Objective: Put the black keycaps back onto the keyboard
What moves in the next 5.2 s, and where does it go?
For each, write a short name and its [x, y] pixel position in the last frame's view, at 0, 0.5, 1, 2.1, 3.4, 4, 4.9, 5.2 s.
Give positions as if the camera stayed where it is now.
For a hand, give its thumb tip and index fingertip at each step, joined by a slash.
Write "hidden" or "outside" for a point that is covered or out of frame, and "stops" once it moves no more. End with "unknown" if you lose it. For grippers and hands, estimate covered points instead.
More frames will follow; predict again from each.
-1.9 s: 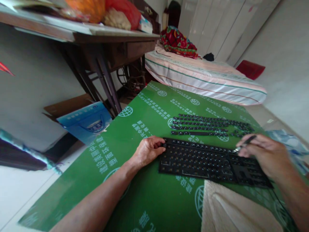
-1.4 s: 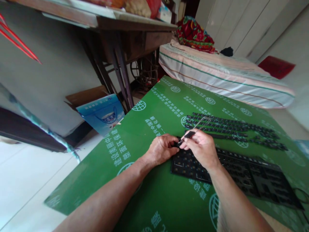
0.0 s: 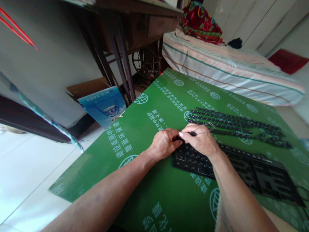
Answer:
wire keycap puller with black handle: [193, 133] [194, 133] [194, 130] [213, 130] [197, 134] [191, 136] [188, 137] [186, 138]
left hand: [180, 143]/[179, 143] [179, 143]/[179, 143] [179, 143]/[179, 143] [182, 141]/[183, 137] [186, 140]/[182, 129] [184, 137]/[181, 128] [177, 132]/[175, 128] [178, 134]/[176, 131]
right hand: [182, 133]/[183, 142] [177, 133]/[183, 142] [179, 126]/[183, 139] [201, 122]/[195, 133] [186, 137]/[185, 134] [181, 142]/[182, 136] [183, 140]/[180, 136] [181, 141]/[179, 137]

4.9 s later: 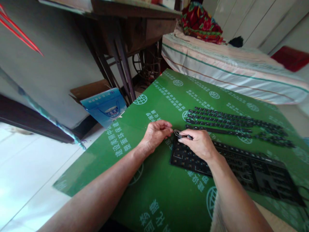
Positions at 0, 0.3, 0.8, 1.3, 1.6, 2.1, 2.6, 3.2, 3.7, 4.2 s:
wire keycap puller with black handle: [185, 137] [183, 137] [183, 137] [184, 138] [184, 139] [183, 140] [183, 141] [183, 143] [192, 137] [198, 135]
left hand: [174, 131]/[172, 128] [175, 133]/[174, 130] [177, 138]/[176, 138] [177, 138]/[177, 138] [177, 138]/[177, 139] [176, 138]/[176, 140] [177, 139]/[176, 140] [176, 139]/[176, 140] [178, 136]/[176, 138] [179, 137]/[176, 136]
right hand: [180, 139]/[178, 136] [179, 140]/[176, 137] [179, 140]/[176, 137] [179, 140]/[176, 138] [179, 140]/[176, 139] [181, 140]/[178, 139] [181, 140]/[178, 137] [182, 140]/[179, 140] [187, 135]/[183, 133] [191, 131]/[187, 130]

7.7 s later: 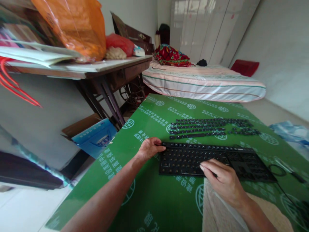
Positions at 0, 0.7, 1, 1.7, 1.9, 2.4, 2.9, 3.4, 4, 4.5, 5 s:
right hand: [204, 167]/[198, 169] [181, 143]/[179, 147] [181, 126]/[180, 129] [178, 121]/[176, 120] [177, 121]/[176, 121] [177, 122]/[177, 123] [176, 122]/[175, 122] [172, 149]/[169, 151] [170, 151]/[169, 154] stops

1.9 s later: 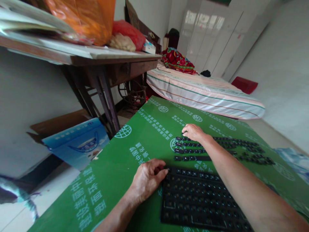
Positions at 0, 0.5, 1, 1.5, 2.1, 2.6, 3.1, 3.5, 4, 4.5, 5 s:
right hand: [184, 135]/[182, 134] [183, 136]/[183, 136] [184, 137]/[182, 137] [181, 178]/[177, 179] [178, 180]/[175, 184] [178, 180]/[176, 183] [178, 180]/[175, 183] [177, 180]/[175, 183] [177, 187]/[173, 178] [173, 191]/[173, 177] [179, 190]/[176, 179]

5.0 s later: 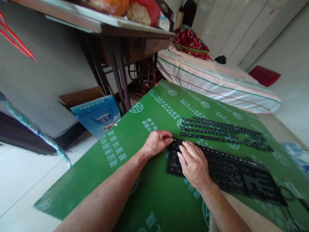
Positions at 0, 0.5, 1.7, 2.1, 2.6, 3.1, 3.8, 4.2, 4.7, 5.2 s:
left hand: [173, 140]/[173, 141] [174, 141]/[173, 141] [178, 144]/[173, 139] [179, 144]/[173, 139] [177, 142]/[172, 137] [178, 143]/[172, 139] [177, 141]/[171, 136] [176, 141]/[172, 135] [176, 140]/[173, 136] [178, 139]/[174, 135]
right hand: [181, 153]/[179, 146] [181, 153]/[179, 147] [189, 149]/[184, 144] [190, 149]/[184, 143] [191, 149]/[185, 143] [190, 148]/[185, 143] [190, 147]/[184, 142] [190, 148]/[184, 143] [189, 147]/[183, 143] [188, 145]/[182, 143]

